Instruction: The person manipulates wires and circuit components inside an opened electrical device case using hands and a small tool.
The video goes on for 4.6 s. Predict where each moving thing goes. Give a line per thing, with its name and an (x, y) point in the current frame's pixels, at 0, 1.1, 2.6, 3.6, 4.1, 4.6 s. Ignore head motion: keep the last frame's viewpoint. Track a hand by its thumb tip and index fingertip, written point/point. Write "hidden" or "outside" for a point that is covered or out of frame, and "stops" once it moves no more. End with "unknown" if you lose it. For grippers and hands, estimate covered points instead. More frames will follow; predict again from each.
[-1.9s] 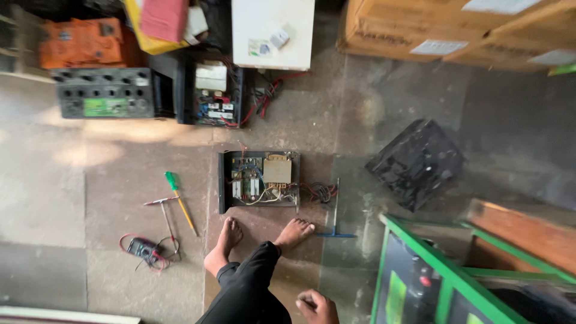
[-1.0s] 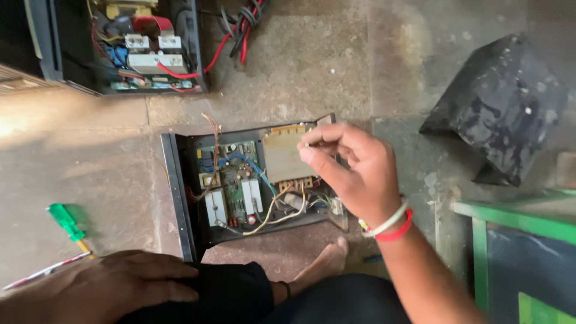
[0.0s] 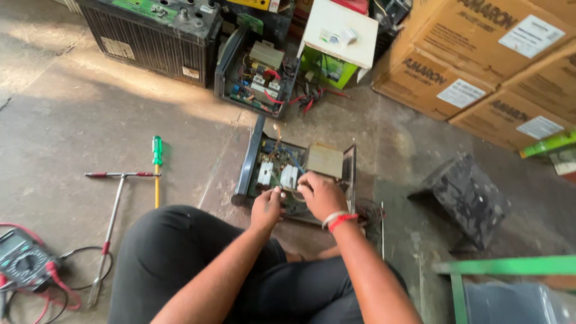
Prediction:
small metal bolt: (296, 185) (268, 182) hidden hidden hidden hidden
black cable with ring terminal: (286, 200) (266, 193) (265, 191) (266, 189) hidden hidden
left hand: (280, 189)/(285, 196) (266, 194)/(275, 205) stops
right hand: (302, 186)/(304, 182) (273, 186)/(272, 180) (269, 184)/(263, 181) (265, 184)/(264, 178) (260, 183)/(265, 181) (258, 184)/(265, 182)

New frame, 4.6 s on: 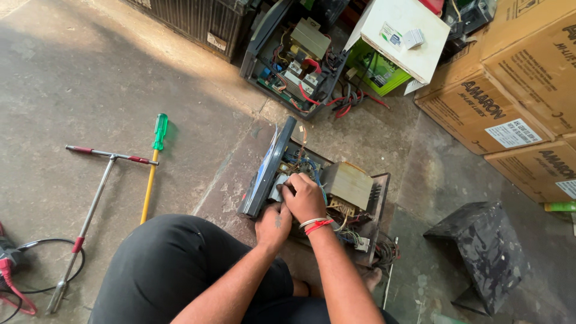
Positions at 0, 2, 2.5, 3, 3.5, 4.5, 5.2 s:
blue T-handle socket wrench: (389, 274) hidden (338, 223) (322, 207) (324, 192) (306, 170) (303, 168)

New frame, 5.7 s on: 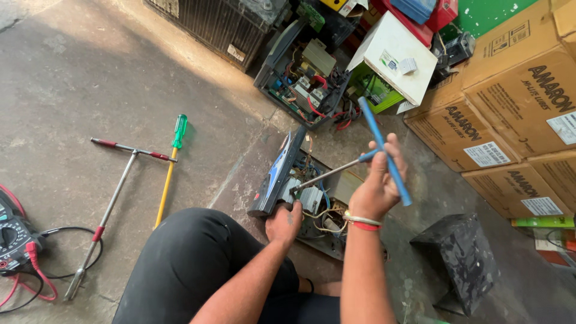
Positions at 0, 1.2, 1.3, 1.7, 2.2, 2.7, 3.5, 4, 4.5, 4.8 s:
blue T-handle socket wrench: (349, 165) (358, 153) (354, 156) (349, 161) (346, 170) stops
black cable with ring terminal: (295, 196) (302, 229) stops
left hand: (298, 201)/(297, 211) (345, 175)/(341, 161) (342, 171)/(336, 168) (338, 175)/(332, 172) (338, 181)/(332, 178) (336, 185)/(334, 180) (336, 184)/(333, 180) (336, 183)/(331, 179) (338, 184)/(337, 181) (337, 182)/(338, 176)
right hand: (382, 154)/(387, 146) (384, 119)/(377, 109) (385, 133)/(374, 114) (373, 156)/(394, 168) (371, 168)/(401, 170) (375, 177)/(371, 152) (376, 154)/(374, 155) (370, 157)/(372, 160) (355, 155)/(382, 178) (367, 148)/(391, 170)

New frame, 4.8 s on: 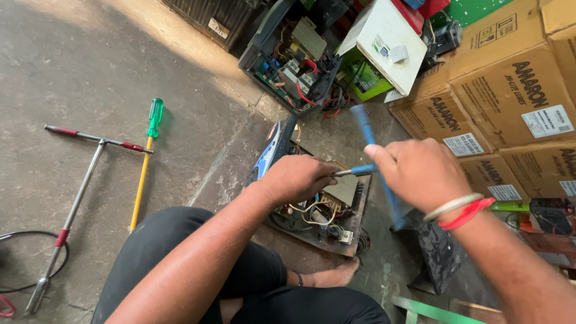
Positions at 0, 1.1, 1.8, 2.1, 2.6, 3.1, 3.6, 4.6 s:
blue T-handle socket wrench: (346, 172) (349, 177) (346, 172) (344, 177) (345, 175) (352, 183) (351, 180) (342, 181)
left hand: (332, 183)/(333, 176) (332, 186)/(326, 181) (331, 182)/(321, 179) (331, 184)/(327, 180) (330, 185)/(326, 178) (298, 176)/(293, 165) (268, 173)/(267, 170) (268, 170)/(267, 167)
right hand: (370, 150)/(393, 173) (381, 154)/(390, 155) (383, 187)/(365, 150) (366, 159)/(386, 171) (382, 145)/(382, 143) (363, 197)/(377, 158) (355, 171)/(394, 167) (360, 159)/(387, 178)

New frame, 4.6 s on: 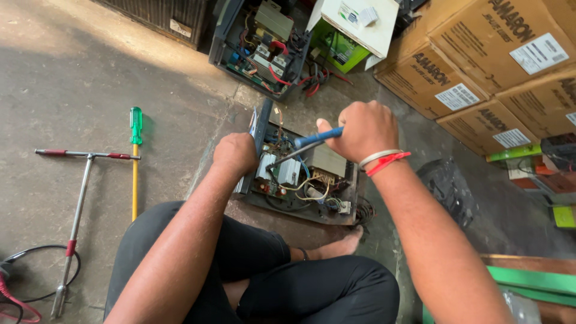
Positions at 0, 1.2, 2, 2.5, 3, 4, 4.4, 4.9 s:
blue T-handle socket wrench: (306, 148) (315, 142) (314, 136) (316, 137) (314, 147) (317, 177) (320, 176) (302, 140)
right hand: (319, 124)/(348, 138) (332, 129)/(353, 124) (332, 104)/(346, 124) (337, 131)/(335, 118) (336, 142)/(331, 129) (350, 186)/(337, 178) (354, 186)/(338, 176) (330, 131)/(310, 114)

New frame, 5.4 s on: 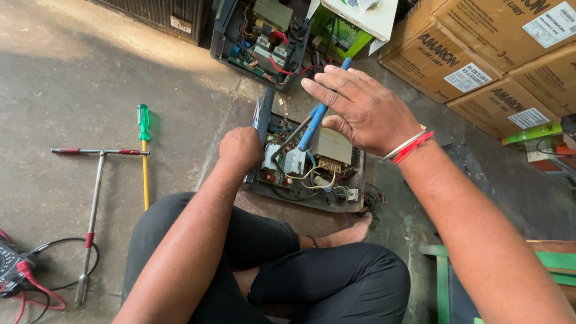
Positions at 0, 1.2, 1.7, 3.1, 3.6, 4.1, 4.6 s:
blue T-handle socket wrench: (303, 125) (317, 125) (319, 125) (354, 138) (346, 137) (345, 133) (407, 146)
right hand: (319, 125)/(307, 82) (323, 95)/(350, 104) (328, 86)/(356, 108) (385, 124)/(377, 106) (369, 126)/(369, 99) (362, 118)/(372, 97) (450, 143)/(458, 130)

